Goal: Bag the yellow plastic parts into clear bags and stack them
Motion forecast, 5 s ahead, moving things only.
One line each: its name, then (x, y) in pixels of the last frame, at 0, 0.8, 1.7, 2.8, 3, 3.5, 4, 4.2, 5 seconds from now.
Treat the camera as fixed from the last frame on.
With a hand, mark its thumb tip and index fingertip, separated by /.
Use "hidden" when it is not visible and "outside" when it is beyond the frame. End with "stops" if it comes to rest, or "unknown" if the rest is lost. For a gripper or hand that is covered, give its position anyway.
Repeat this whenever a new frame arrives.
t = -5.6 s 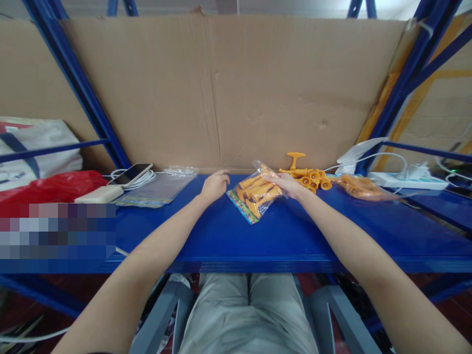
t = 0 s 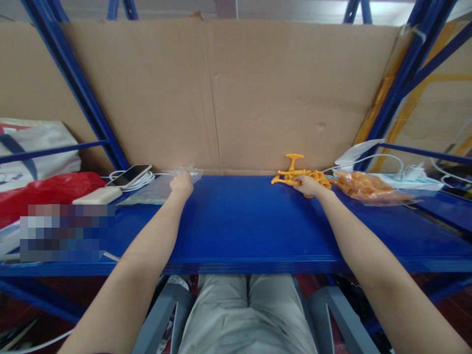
clear bag with colorful header: (162, 187) (232, 183) (232, 183) (232, 183) (235, 183) (237, 185) (240, 186) (247, 185) (253, 189)
yellow T-handled plastic part: (293, 173) (292, 174) (283, 161) (270, 186) (271, 185) (262, 187) (258, 189) (257, 191) (253, 192)
left hand: (187, 180)/(188, 176) (227, 193)/(243, 193) (225, 192)/(238, 192) (225, 193)/(239, 194) (228, 193)/(243, 194) (231, 186)/(236, 182) (216, 188)/(218, 182) (223, 190)/(225, 181) (232, 189)/(233, 181)
right hand: (294, 186)/(290, 182) (299, 180)/(302, 176) (288, 163)/(287, 157) (276, 187)/(274, 186) (277, 186)/(274, 184) (269, 189)/(267, 188) (265, 191)/(264, 189) (265, 192)/(262, 191) (261, 194)/(256, 192)

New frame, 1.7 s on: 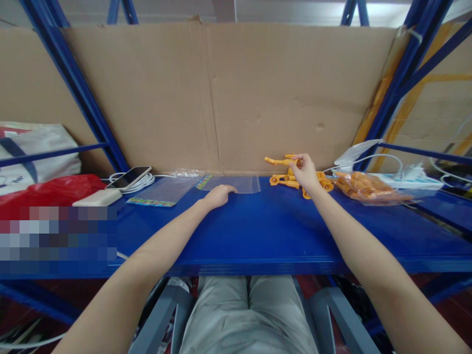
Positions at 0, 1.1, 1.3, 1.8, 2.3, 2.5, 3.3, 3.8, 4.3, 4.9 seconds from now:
clear bag with colorful header: (232, 184) (232, 184) (235, 184) (236, 186) (240, 187) (246, 186) (252, 189) (255, 190) (253, 193) (245, 184)
yellow T-handled plastic part: (282, 161) (269, 186) (270, 186) (261, 188) (257, 190) (257, 191) (252, 192) (248, 188) (240, 193) (230, 188)
left hand: (225, 193)/(238, 193) (224, 194)/(238, 195) (228, 194)/(243, 195) (230, 187)/(236, 183) (216, 189)/(217, 183) (222, 191)/(224, 182) (232, 190)/(233, 182) (232, 187)/(234, 181) (230, 186)/(233, 180) (222, 182)/(222, 177)
right hand: (288, 163)/(286, 158) (276, 188)/(273, 187) (277, 187)/(273, 185) (269, 190)/(266, 189) (264, 191)/(263, 190) (265, 193)/(262, 192) (261, 194)/(256, 193) (255, 192)/(253, 187) (254, 199)/(247, 190) (275, 182)/(270, 182)

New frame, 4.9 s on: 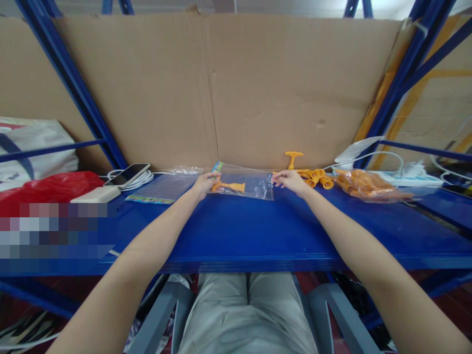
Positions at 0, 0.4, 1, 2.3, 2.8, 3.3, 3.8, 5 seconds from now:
clear bag with colorful header: (244, 182) (237, 184) (239, 184) (241, 186) (247, 190) (252, 192) stops
yellow T-handled plastic part: (229, 186) (225, 188) (225, 188) (229, 189) (235, 194) stops
yellow T-handled plastic part: (285, 175) (281, 177) (280, 178) (268, 181) (254, 187) (249, 185) (245, 185) (241, 184)
left hand: (221, 179)/(221, 174) (211, 185)/(214, 183) (224, 178)/(219, 173) (227, 182)/(227, 179) (235, 186)/(235, 180) (240, 184)/(243, 177) (232, 179)/(236, 176) (232, 178)/(236, 177)
right hand: (275, 180)/(270, 180) (282, 181)/(276, 171) (271, 180)/(276, 174) (275, 176)/(273, 172) (257, 193)/(257, 189) (254, 191)/(252, 187) (255, 190)/(254, 184) (252, 193)/(248, 191)

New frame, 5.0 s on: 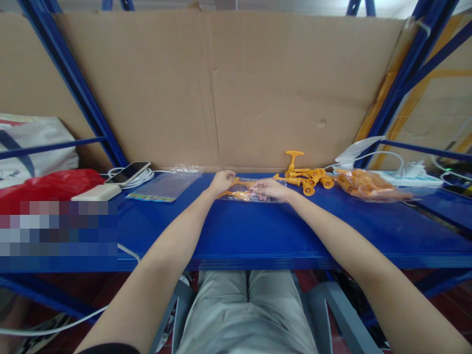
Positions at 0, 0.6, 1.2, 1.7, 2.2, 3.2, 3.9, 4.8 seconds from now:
clear bag with colorful header: (251, 191) (249, 190) (239, 184) (238, 184) (238, 183) (243, 192) stops
yellow T-handled plastic part: (237, 195) (238, 195) (227, 190) (226, 190) (226, 190) (227, 196) stops
yellow T-handled plastic part: (242, 183) (245, 182) (231, 179) (231, 179) (231, 178) (236, 185) stops
yellow T-handled plastic part: (288, 180) (288, 180) (285, 180) (274, 185) (275, 184) (262, 183) (261, 186) (261, 188)
left hand: (232, 177)/(237, 176) (239, 183)/(243, 181) (223, 180)/(227, 178) (222, 180)/(227, 178) (222, 180)/(226, 178) (231, 180)/(231, 185) (235, 179)/(231, 187) (235, 180)/(236, 183)
right hand: (252, 192)/(248, 190) (257, 186)/(254, 186) (288, 179)/(287, 179) (280, 185)/(269, 181) (278, 187)/(278, 186) (267, 183)/(269, 184) (265, 188)/(266, 188) (263, 192)/(266, 193)

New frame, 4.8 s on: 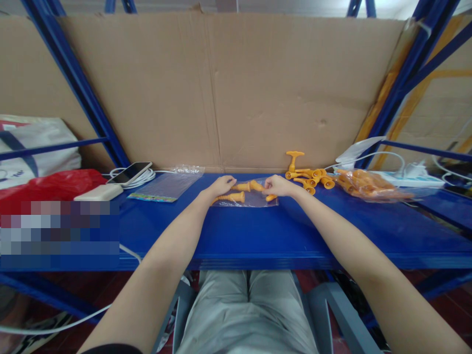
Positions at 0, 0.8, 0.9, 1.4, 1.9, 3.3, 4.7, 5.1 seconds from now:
yellow T-handled plastic part: (262, 188) (261, 187) (260, 187) (257, 188) (249, 184) stops
left hand: (235, 180)/(236, 184) (231, 182)/(232, 182) (231, 182)/(233, 182) (231, 180)/(234, 180) (220, 177)/(221, 179) (227, 191)/(222, 192) (226, 190)/(223, 189) (224, 190)/(227, 192)
right hand: (264, 193)/(266, 193) (263, 189)/(265, 191) (262, 190)/(264, 192) (258, 190)/(259, 189) (258, 187)/(260, 186) (256, 190)/(259, 184) (258, 189)/(257, 185) (256, 192)/(255, 184)

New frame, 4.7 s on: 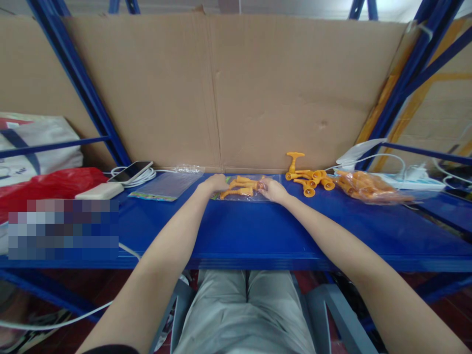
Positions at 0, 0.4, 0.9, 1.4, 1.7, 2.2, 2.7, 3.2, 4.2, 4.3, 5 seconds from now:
left hand: (225, 190)/(223, 189) (223, 189)/(227, 191) (230, 186)/(228, 189) (231, 185)/(229, 186) (232, 181)/(232, 181) (241, 182)/(243, 178) (241, 182)/(241, 175) (241, 182)/(240, 174) (242, 181)/(247, 179) (243, 182)/(247, 179) (234, 181)/(238, 178)
right hand: (258, 189)/(257, 186) (256, 192)/(255, 185) (256, 190)/(256, 185) (258, 190)/(259, 190) (259, 191)/(253, 187) (261, 188)/(265, 187) (260, 189)/(261, 176) (260, 186)/(259, 184) (259, 195)/(249, 195) (259, 194)/(250, 194) (296, 177)/(295, 173)

